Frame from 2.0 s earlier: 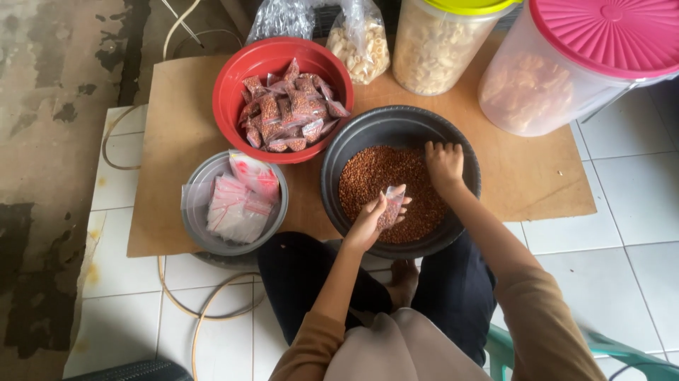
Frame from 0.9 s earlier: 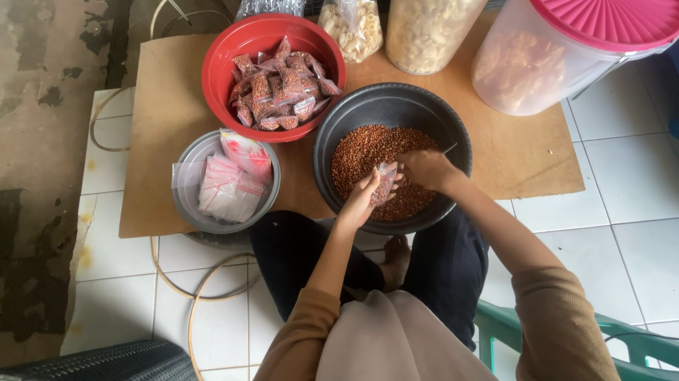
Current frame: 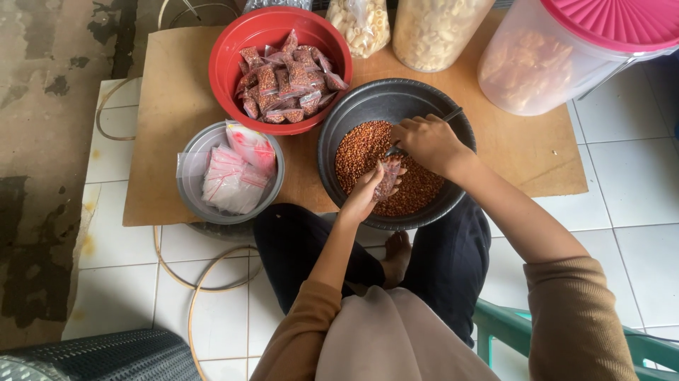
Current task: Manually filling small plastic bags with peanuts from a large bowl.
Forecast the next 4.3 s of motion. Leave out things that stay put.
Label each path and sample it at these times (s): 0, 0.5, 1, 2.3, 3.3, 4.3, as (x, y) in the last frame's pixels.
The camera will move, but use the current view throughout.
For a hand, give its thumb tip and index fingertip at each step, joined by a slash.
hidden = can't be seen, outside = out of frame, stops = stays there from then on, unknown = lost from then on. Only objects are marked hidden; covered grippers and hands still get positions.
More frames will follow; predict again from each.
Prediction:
metal spoon: (419, 135) (426, 130) (398, 149) (410, 156) (421, 132) (433, 154)
left hand: (382, 161)/(398, 164) (380, 159)/(396, 160) (396, 169)/(393, 157) (404, 180)/(393, 171) stops
right hand: (402, 144)/(402, 138) (428, 125)/(429, 120) (400, 152)/(397, 145) (408, 155)/(407, 148) (433, 129)/(431, 122) (421, 153)/(418, 150)

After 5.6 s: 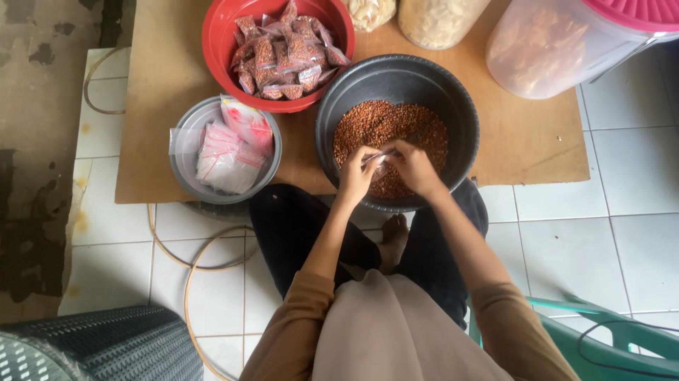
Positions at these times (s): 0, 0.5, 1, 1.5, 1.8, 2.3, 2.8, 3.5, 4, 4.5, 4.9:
small clear zip bag: (380, 163) (378, 162) (377, 164) (382, 162) (388, 161) (380, 135) (304, 52) (290, 38) stops
small clear zip bag: hidden hidden hidden hidden hidden hidden hidden hidden (252, 161) (244, 151) (239, 139)
left hand: (384, 159)/(380, 154) (376, 154)/(370, 145) (376, 153)/(370, 147) (385, 157)/(373, 147) (399, 173)/(380, 154) (387, 148)/(371, 138) (302, 76)/(292, 62) (227, 155)/(217, 139) (243, 177)/(242, 161) (263, 158)/(231, 140) (261, 142)/(219, 124)
right hand: (382, 159)/(383, 153) (386, 154)/(386, 151) (386, 154)/(387, 153) (392, 154)/(394, 153) (405, 156)/(405, 154) (379, 160)/(385, 145) (314, 72)/(321, 45) (259, 125)/(251, 120) (255, 155)/(254, 144) (250, 146)/(245, 136) (257, 134)/(250, 121)

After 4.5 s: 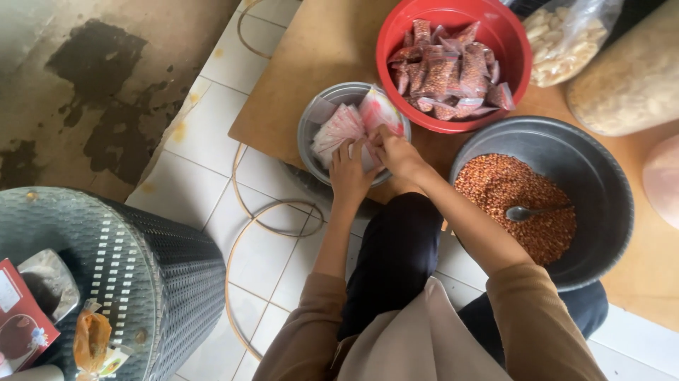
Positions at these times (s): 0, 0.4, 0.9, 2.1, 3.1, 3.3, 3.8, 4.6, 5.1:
metal spoon: (533, 212) (533, 212) hidden hidden (533, 189) (522, 207) (599, 210) (622, 207) (617, 205)
small clear zip bag: (368, 155) (386, 149) (504, 171) (562, 199) (542, 184) (545, 185) (540, 192) (541, 203) (536, 200)
left hand: (383, 170)/(364, 140) (400, 159)/(376, 127) (520, 207)/(520, 151) (570, 226)/(582, 176) (557, 204)/(558, 162) (558, 207)/(559, 163) (564, 208)/(551, 167) (565, 220)/(551, 183) (559, 215)/(544, 181)
right hand: (375, 152)/(374, 140) (407, 153)/(407, 139) (519, 177)/(521, 171) (566, 206)/(567, 201) (528, 197)/(534, 192) (517, 211)/(514, 202) (591, 210)/(586, 205) (598, 212)/(606, 212) (594, 211)/(607, 211)

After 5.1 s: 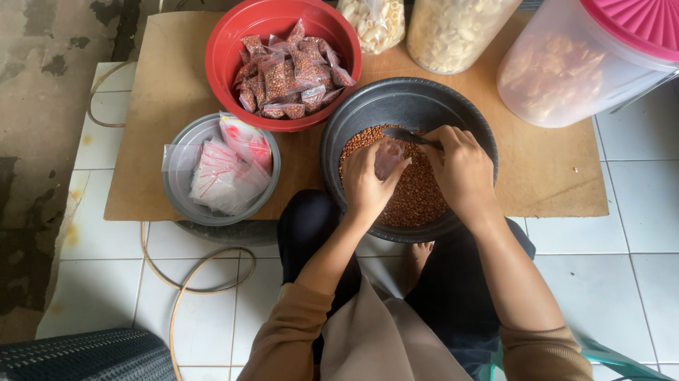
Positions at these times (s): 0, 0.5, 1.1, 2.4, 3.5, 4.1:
metal spoon: (416, 138) (426, 151) (416, 162) (428, 140) (420, 159) (405, 194)
small clear zip bag: (388, 158) (385, 156) (383, 152) (391, 161) (368, 156) (378, 149)
left hand: (411, 162)/(386, 139) (404, 161)/(383, 138) (402, 156)/(381, 133) (413, 162)/(390, 139) (355, 143)/(380, 132) (363, 135)/(391, 127)
right hand: (425, 148)/(434, 143) (438, 151)/(442, 152) (426, 155)/(422, 158) (440, 141)/(438, 140) (434, 158)/(433, 157) (405, 197)/(401, 197)

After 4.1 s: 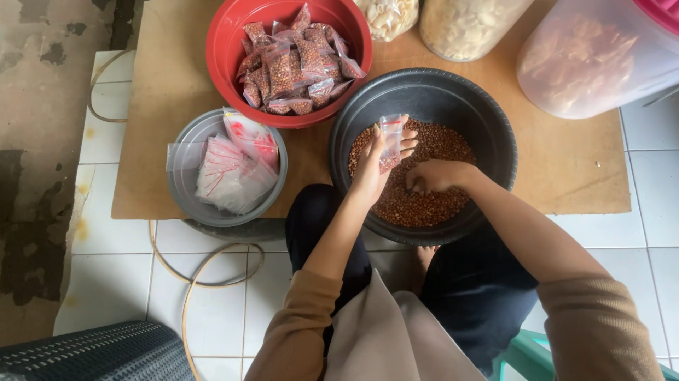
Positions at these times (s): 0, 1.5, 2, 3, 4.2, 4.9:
metal spoon: (416, 185) (440, 124) (444, 115) (421, 179) (448, 124) (433, 122)
small clear zip bag: (389, 142) (407, 158) (402, 156) (394, 147) (405, 161) (405, 158)
left hand: (374, 127)/(403, 117) (394, 136)/(424, 142) (387, 137)/(421, 134) (378, 129)/(408, 126) (399, 138)/(421, 148) (392, 136)/(418, 145)
right hand: (416, 189)/(411, 187) (454, 124)/(448, 120) (462, 122)/(457, 118) (429, 179)/(426, 177) (455, 122)/(453, 119) (441, 124)/(443, 123)

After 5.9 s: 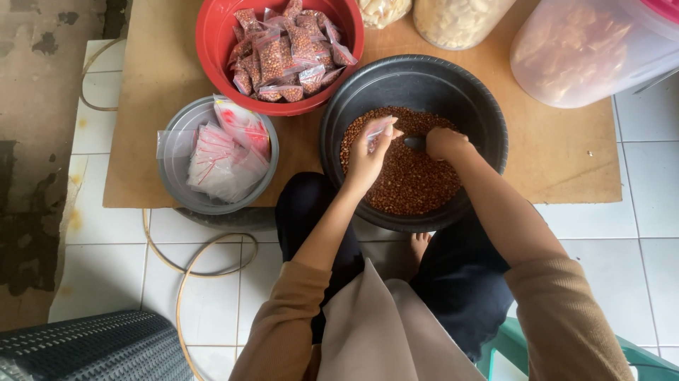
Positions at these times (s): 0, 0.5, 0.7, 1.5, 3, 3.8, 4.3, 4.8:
metal spoon: (422, 144) (426, 139) (429, 136) (438, 124) (418, 115) (405, 153) (399, 172) (434, 142)
small clear zip bag: (379, 131) (379, 138) (382, 138) (385, 141) (392, 147) (387, 147) (377, 142) (379, 141)
left hand: (393, 128)/(396, 118) (405, 131)/(394, 132) (403, 130)/(399, 130) (411, 140)/(396, 138) (411, 144)/(405, 142) (406, 144)/(396, 145) (398, 130)/(396, 137) (406, 137)/(392, 139)
right hand: (438, 149)/(437, 142) (406, 172)/(403, 176) (398, 179)/(400, 187) (448, 120)/(444, 127) (423, 116)/(429, 115) (407, 173)/(410, 175) (401, 174)/(408, 180) (439, 134)/(440, 137)

